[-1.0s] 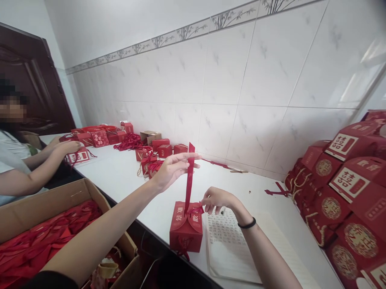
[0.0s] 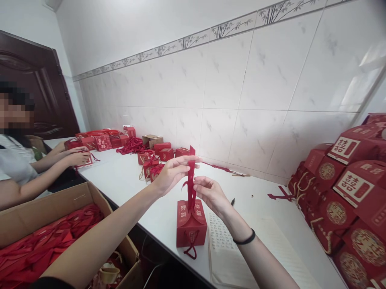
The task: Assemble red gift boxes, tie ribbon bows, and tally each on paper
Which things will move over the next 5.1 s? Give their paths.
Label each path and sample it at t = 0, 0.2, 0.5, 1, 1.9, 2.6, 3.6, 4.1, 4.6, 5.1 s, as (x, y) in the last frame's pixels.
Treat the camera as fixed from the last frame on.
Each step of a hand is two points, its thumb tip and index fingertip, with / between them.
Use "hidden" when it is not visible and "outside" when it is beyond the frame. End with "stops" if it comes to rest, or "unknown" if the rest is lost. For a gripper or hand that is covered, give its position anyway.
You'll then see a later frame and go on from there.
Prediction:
red gift box with ribbon and red cord: (191, 224) (191, 226) (191, 229) (191, 230) (194, 235) (193, 234) (192, 234) stops
left hand: (191, 168)/(200, 158) (193, 170)/(201, 159) (198, 174)/(207, 160) (205, 172)/(208, 156) (217, 182)/(218, 165) (172, 183)/(169, 189) (178, 228)/(165, 239) (177, 222)/(169, 233) (176, 216)/(167, 222) (183, 216)/(178, 222)
right hand: (194, 186)/(195, 180) (194, 188)/(198, 179) (201, 182)/(206, 174) (209, 177)/(212, 173) (221, 174)/(226, 171) (203, 204)/(205, 208) (197, 224)/(214, 218) (201, 220)/(213, 219) (202, 221)/(210, 222) (188, 212)/(185, 216)

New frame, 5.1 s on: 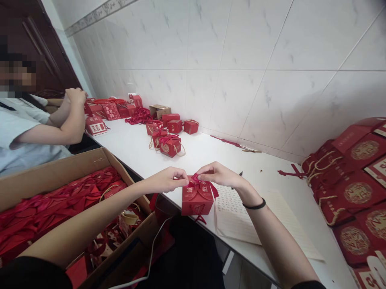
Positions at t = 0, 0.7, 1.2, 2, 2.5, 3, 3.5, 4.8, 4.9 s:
left hand: (191, 182)/(187, 186) (190, 176)/(189, 183) (195, 172)/(197, 174) (191, 174)/(193, 176) (191, 185)/(194, 182) (193, 181)/(197, 187) (197, 181)/(200, 186) (192, 178)/(198, 183) (192, 178)/(198, 183)
right hand: (197, 179)/(193, 182) (197, 182)/(194, 179) (196, 181)/(196, 185) (193, 179)/(196, 172) (193, 180)/(196, 175) (199, 180)/(196, 180) (202, 177)/(196, 181) (197, 179)/(199, 183) (197, 179)/(199, 185)

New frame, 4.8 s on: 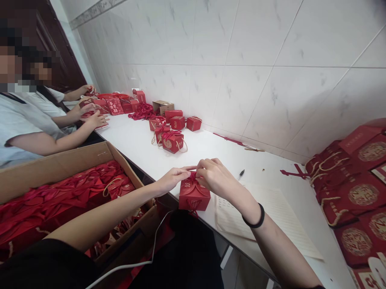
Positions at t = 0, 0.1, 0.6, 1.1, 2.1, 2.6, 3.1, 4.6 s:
left hand: (194, 174)/(199, 178) (194, 173)/(199, 179) (186, 173)/(191, 177) (188, 175)/(180, 186) (188, 178)/(181, 182) (187, 177)/(180, 181) (185, 178)/(179, 182) (191, 171)/(188, 169)
right hand: (199, 174)/(201, 178) (199, 175)/(200, 180) (202, 178)/(203, 183) (195, 175)/(210, 189) (199, 179)/(204, 184) (200, 181)/(207, 184) (203, 183)/(210, 183) (203, 176)/(215, 176)

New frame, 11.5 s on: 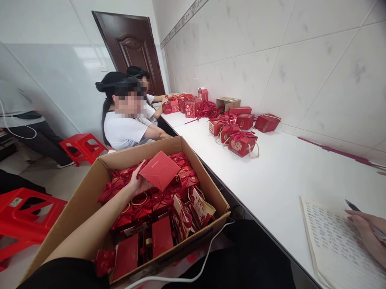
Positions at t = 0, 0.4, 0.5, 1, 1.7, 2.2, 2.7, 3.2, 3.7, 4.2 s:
red gift box with ribbon and red cord: (160, 170) (164, 178) (166, 181) (171, 187) (175, 183) hidden hidden hidden hidden hidden
black and clear pen: hidden hidden (373, 226) (375, 226) (370, 223) (374, 220) hidden outside outside outside
lined tally paper: (356, 253) (356, 253) (356, 253) (356, 253) (356, 253) (356, 253) outside outside outside outside
left hand: (147, 159)/(161, 162) (164, 179)/(163, 163) (166, 185)/(167, 169) (172, 197)/(174, 176) (175, 188)/(177, 176) (312, 246)/(328, 241) outside (318, 257)/(332, 227) (322, 261)/(335, 232) (326, 259)/(336, 233)

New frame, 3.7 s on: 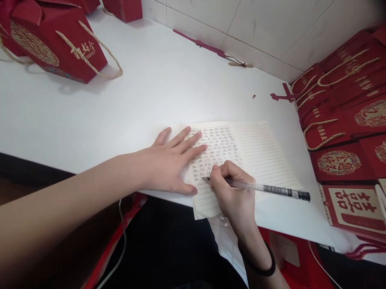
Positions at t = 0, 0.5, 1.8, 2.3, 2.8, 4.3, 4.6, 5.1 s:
black and clear pen: (257, 187) (256, 185) hidden hidden (224, 212) (171, 97) (171, 97) hidden
red gift box with ribbon and gold cord: (57, 40) (57, 40) (57, 40) (46, 48) hidden (98, 139) (97, 139) (108, 137)
left hand: (200, 191)/(206, 148) (202, 187)/(207, 149) (175, 181)/(187, 127) (52, 37)/outside unknown

